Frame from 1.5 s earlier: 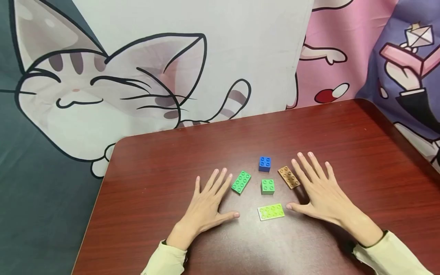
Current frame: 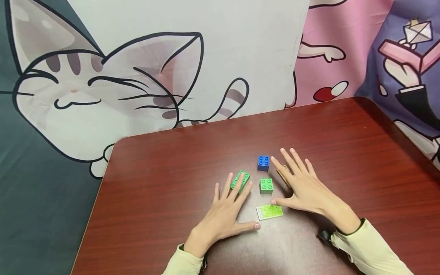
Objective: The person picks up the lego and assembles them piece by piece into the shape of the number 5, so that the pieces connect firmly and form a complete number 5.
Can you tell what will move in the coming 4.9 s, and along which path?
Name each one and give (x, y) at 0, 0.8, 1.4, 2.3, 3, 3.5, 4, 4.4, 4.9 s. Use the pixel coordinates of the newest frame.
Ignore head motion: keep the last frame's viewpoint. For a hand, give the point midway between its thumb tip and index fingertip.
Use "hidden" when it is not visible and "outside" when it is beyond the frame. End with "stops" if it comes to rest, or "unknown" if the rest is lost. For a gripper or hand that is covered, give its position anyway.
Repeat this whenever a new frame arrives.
lime green flat lego plate: (269, 211) (270, 211) (265, 206) (260, 204) stops
green square lego brick: (266, 186) (266, 186) (267, 187) (266, 196) (266, 200) stops
left hand: (256, 204) (263, 215) (259, 209) (255, 204) (264, 201) stops
right hand: (272, 181) (270, 188) (271, 187) (272, 196) (271, 201) stops

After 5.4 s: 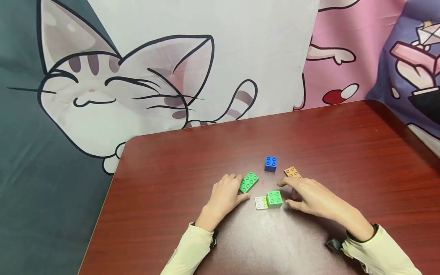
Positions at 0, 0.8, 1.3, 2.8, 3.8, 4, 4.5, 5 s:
green long lego plate: (248, 182) (266, 193) (267, 196) (268, 195) stops
left hand: (245, 190) (259, 198) (261, 201) (263, 198) (264, 199) (262, 197) (260, 188) (259, 181)
right hand: (282, 197) (279, 192) (279, 196) (280, 196) (282, 195) (288, 181) (271, 167) (272, 164)

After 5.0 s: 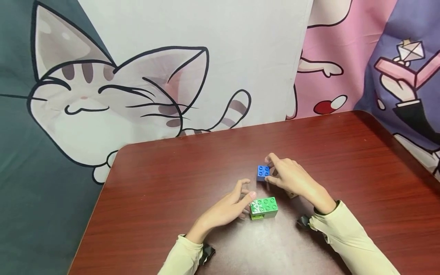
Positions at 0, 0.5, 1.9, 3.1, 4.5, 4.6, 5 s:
blue square lego brick: (263, 173) (262, 176) (259, 201) stops
right hand: (266, 172) (265, 178) (259, 194) (257, 198) stops

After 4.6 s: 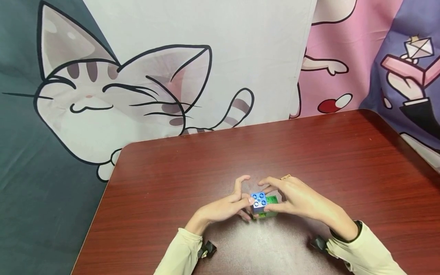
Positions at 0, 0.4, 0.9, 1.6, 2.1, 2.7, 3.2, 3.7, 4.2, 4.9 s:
tan flat lego plate: (286, 176) (289, 181) (292, 186) (290, 180) (281, 176) (272, 186) (267, 192) stops
right hand: (261, 198) (261, 199) (290, 181) (294, 181) (288, 173) (277, 185) (273, 190) stops

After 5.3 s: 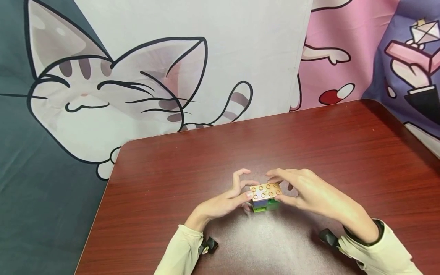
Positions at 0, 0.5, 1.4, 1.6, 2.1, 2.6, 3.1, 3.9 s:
lime green flat lego plate: (261, 210) (261, 210) (261, 210) (261, 210) (265, 205) stops
green square lego brick: (272, 208) (272, 208) (272, 208) (272, 208) (272, 198) (269, 191) stops
green long lego plate: (269, 203) (269, 203) (269, 203) (269, 203) (265, 191) (261, 178) (258, 179) (258, 181)
blue square lego brick: (259, 203) (259, 203) (259, 203) (259, 203) (258, 183) (253, 168) (249, 169) (249, 171)
tan flat lego plate: (265, 191) (265, 192) (265, 191) (265, 191) (262, 171) (257, 160) (254, 165) (254, 164)
left hand: (252, 185) (252, 187) (248, 204) (255, 209) (257, 192) (254, 181) stops
right hand: (271, 188) (269, 189) (284, 207) (279, 209) (275, 192) (269, 180) (267, 182) (269, 193)

